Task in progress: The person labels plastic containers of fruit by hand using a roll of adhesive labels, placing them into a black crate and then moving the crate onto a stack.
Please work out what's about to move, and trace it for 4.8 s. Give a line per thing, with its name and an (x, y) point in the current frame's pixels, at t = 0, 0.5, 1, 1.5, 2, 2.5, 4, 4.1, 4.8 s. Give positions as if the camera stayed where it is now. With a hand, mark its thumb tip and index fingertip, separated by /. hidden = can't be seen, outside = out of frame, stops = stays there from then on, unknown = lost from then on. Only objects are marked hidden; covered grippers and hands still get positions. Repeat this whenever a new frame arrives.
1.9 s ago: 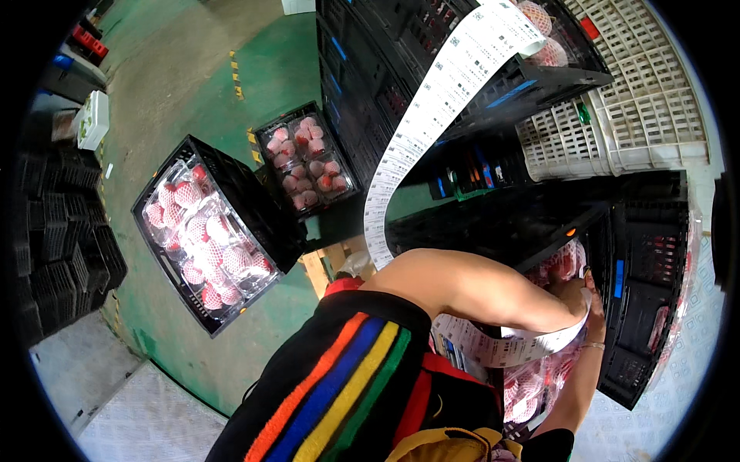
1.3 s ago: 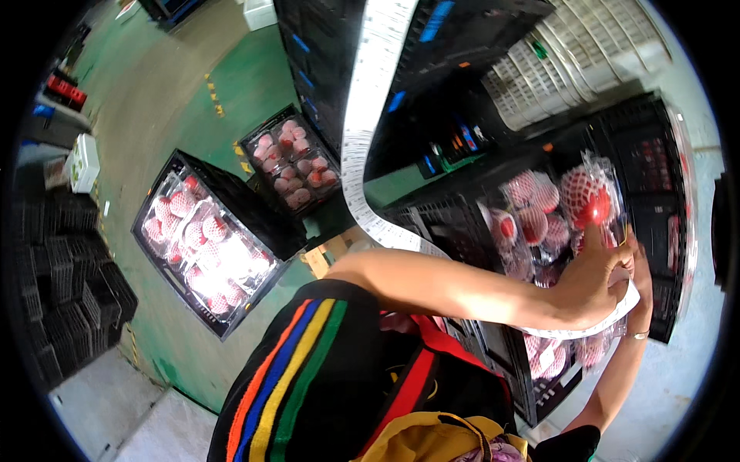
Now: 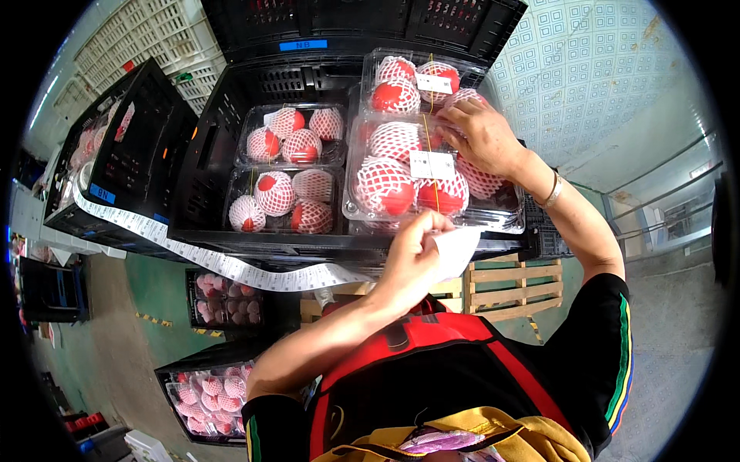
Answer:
long white strip of adhesive labels: (445, 252) (391, 268) (206, 227) (196, 192) (265, 215) (282, 179) (272, 259) (274, 258) (263, 220)
small white printed label: hidden hidden hidden hidden (295, 95) hidden (282, 129) stops
small white printed label: hidden hidden hidden hidden hidden hidden (278, 160) (278, 174) (271, 185)
left hand: (444, 244)/(455, 234) (384, 250)/(391, 244) (186, 175)/(181, 170) (180, 131)/(178, 138) (262, 158)/(269, 153) (283, 126)/(291, 125) (274, 232)/(279, 227) (280, 229)/(285, 224) (265, 186)/(272, 186)
right hand: (445, 132)/(444, 113) (381, 180)/(375, 166) (204, 166)/(198, 156) (193, 117)/(193, 114) (307, 88)/(311, 90) (312, 133)/(316, 129) (298, 165)/(306, 165) (295, 178)/(303, 181) (282, 196)/(291, 188)

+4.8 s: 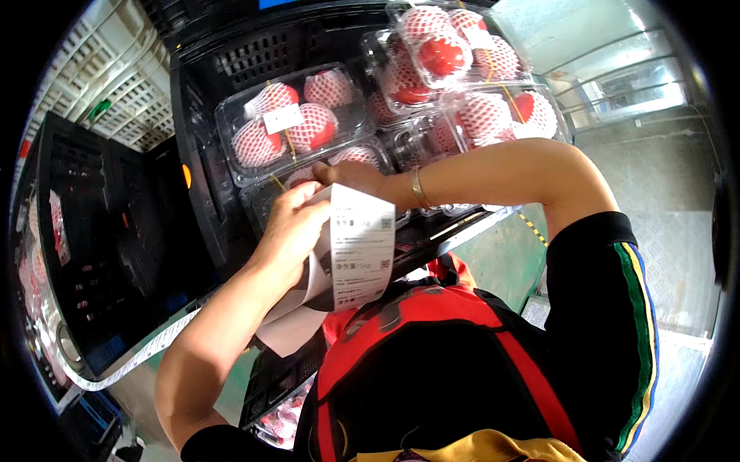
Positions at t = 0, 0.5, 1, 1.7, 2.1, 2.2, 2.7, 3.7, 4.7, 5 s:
long white strip of adhesive labels: (358, 245) (319, 279) (428, 254) (305, 356) (293, 350) (319, 290) (366, 161) (192, 263) (219, 229) (250, 207)
clear plastic container of netted red fruit: (503, 127) (496, 143) (479, 142) (312, 195) (326, 193) stops
clear plastic container of netted red fruit: (457, 44) (457, 44) (457, 44) (457, 44) (457, 44) (450, 43) (419, 43) (275, 97) stops
black plastic crate: (364, 139) (364, 139) (364, 139) (364, 139) (364, 139) (364, 139) (364, 139) (369, 127) (389, 132) (412, 130)
left hand: (334, 203)/(343, 198) (311, 214)/(312, 200) (480, 154)/(444, 151) (280, 230)/(250, 210) (279, 235)/(254, 225) (352, 153)/(329, 144) (419, 37)/(399, 49) (198, 145)/(192, 147) (240, 122)/(229, 134) (280, 106)/(267, 116)
right hand: (325, 198)/(324, 182) (526, 79)/(533, 67) (546, 109)/(545, 92) (442, 162)/(438, 103) (496, 119)/(488, 97) (521, 55)/(524, 46) (499, 39)/(503, 40) (522, 67)/(530, 50) (558, 98)/(549, 93) (574, 110)/(569, 110)

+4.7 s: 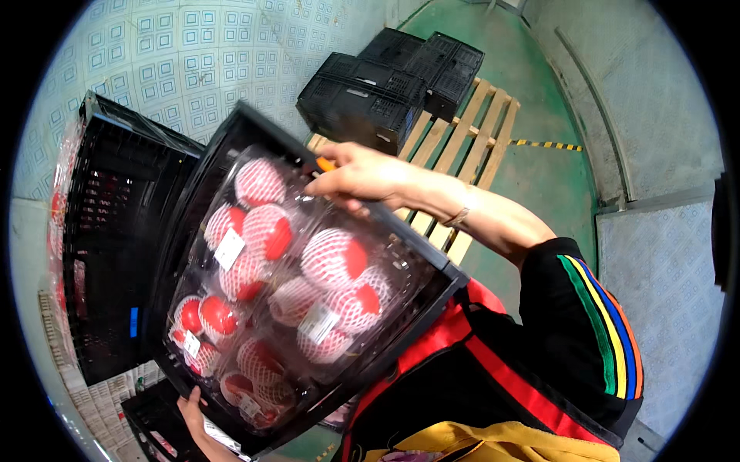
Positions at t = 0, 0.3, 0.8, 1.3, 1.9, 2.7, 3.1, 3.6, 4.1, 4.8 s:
long white strip of adhesive labels: (222, 437) (223, 428) (256, 425) (281, 422) (277, 445) (240, 420) (278, 421) (300, 436) (278, 444) (265, 431)
black plastic crate: (272, 306) (285, 291) (283, 271) (280, 263) (304, 318) (301, 311) (279, 315) (292, 315) (287, 312) (293, 306)
left hand: (194, 387)/(196, 392) (198, 371)/(199, 378) (230, 383)/(234, 388) (234, 387)/(236, 389) (266, 416)/(265, 418) (307, 380)/(303, 379) (318, 390)/(315, 388) (327, 389)/(326, 389) (321, 391)/(326, 393) (306, 384)/(315, 387)
right hand: (309, 190)/(310, 178) (352, 167)/(357, 160) (313, 149)/(318, 143) (332, 142)/(325, 137) (369, 222)/(367, 217) (267, 249)/(270, 241) (227, 259)/(232, 252) (256, 243)/(262, 229) (263, 234)/(267, 228) (348, 355)/(353, 345)

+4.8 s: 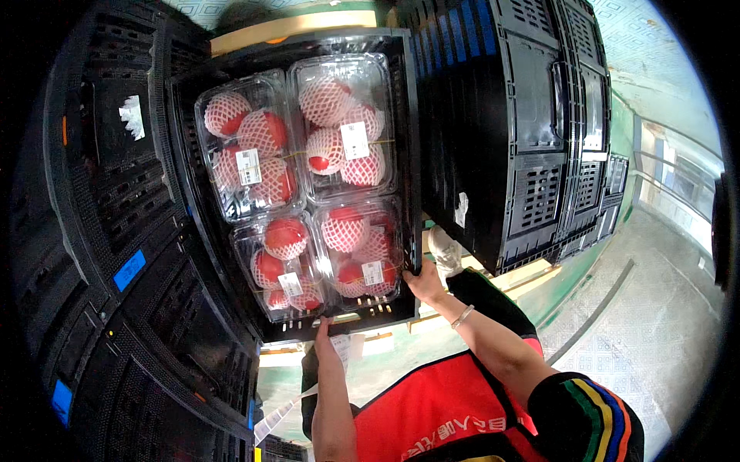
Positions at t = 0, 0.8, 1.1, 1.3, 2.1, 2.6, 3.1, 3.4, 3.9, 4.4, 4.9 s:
long white strip of adhesive labels: (289, 407) (313, 409) (317, 403) (315, 404) (314, 400) (355, 368) outside outside outside hidden hidden
black plastic crate: (309, 196) (304, 203) (302, 201) (303, 197) (302, 194) (294, 212) stops
left hand: (321, 316)/(331, 317) (324, 304)/(329, 303) (326, 304)/(331, 303) (326, 303)/(330, 300) (330, 297)/(334, 293) (334, 334)/(337, 332) outside outside outside unknown
right hand: (405, 272)/(407, 256) (409, 249)/(409, 227) (411, 249)/(408, 228) (411, 247)/(408, 225) (409, 237)/(408, 213) (414, 266)/(423, 237) outside outside outside unknown

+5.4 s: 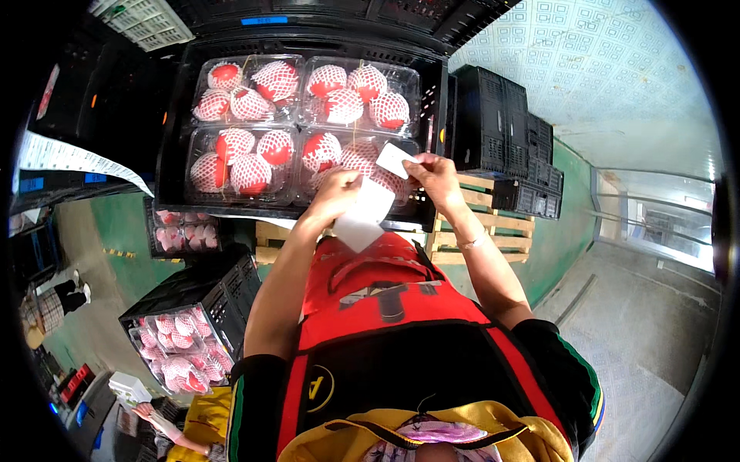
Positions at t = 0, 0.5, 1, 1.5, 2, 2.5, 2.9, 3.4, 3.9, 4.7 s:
long white strip of adhesive labels: (364, 214) (360, 218) (365, 188) (376, 156) (352, 149) (268, 132) (268, 135) (223, 138) (225, 163) (232, 188)
small white printed label: (397, 159) (359, 165) hidden hidden hidden (377, 149) stops
small white printed label: hidden hidden (358, 157) (413, 79) (381, 77) stops
small white printed label: hidden hidden hidden hidden hidden (266, 85) (295, 56) (258, 66) stops
small white printed label: hidden hidden hidden hidden hidden hidden hidden hidden (218, 131) (242, 149)
left hand: (359, 184)/(360, 186) (341, 191)/(348, 187) (344, 163)/(345, 164) (375, 104)/(374, 99) (346, 109)/(347, 95) (263, 96)/(266, 96) (262, 88)/(262, 88) (215, 106)/(216, 93) (215, 142)/(215, 139) (228, 172)/(228, 168)
right hand: (404, 164)/(404, 168) (373, 169)/(386, 145) (379, 168)/(372, 160) (420, 84)/(422, 91) (384, 86)/(402, 66) (282, 84)/(281, 83) (307, 57)/(309, 60) (277, 74)/(288, 54) (236, 127)/(238, 126) (251, 152)/(258, 141)

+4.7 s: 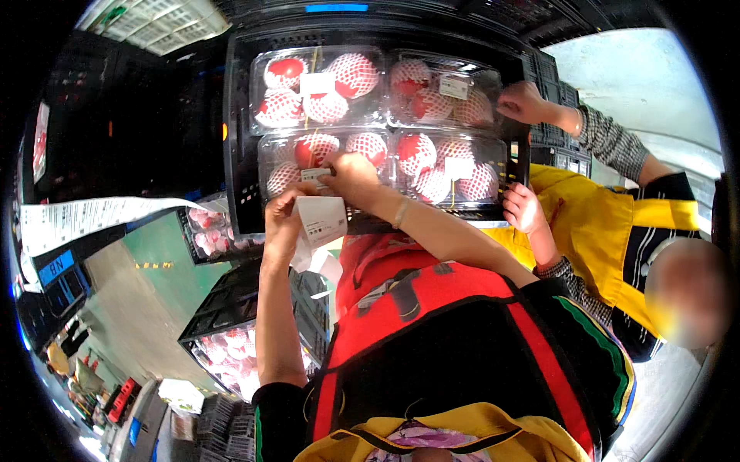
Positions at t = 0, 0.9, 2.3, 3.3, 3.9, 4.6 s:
long white strip of adhesive labels: (320, 225) (400, 217) (398, 208) (412, 222) (406, 240) (415, 218)
clear plastic container of netted red fruit: (446, 169) (439, 170) (450, 163) (460, 106) stops
small white printed label: (316, 177) (299, 177) stops
left hand: (310, 208)/(312, 205) (390, 200)/(387, 197) (388, 184)/(393, 174) (416, 180)/(417, 182) (400, 219)/(405, 218) (416, 195)/(422, 192)
right hand: (324, 178)/(328, 164) (466, 159)/(495, 140) (494, 149)/(507, 149) (441, 207)/(439, 198) (433, 230)/(430, 226) (423, 176)/(426, 171)

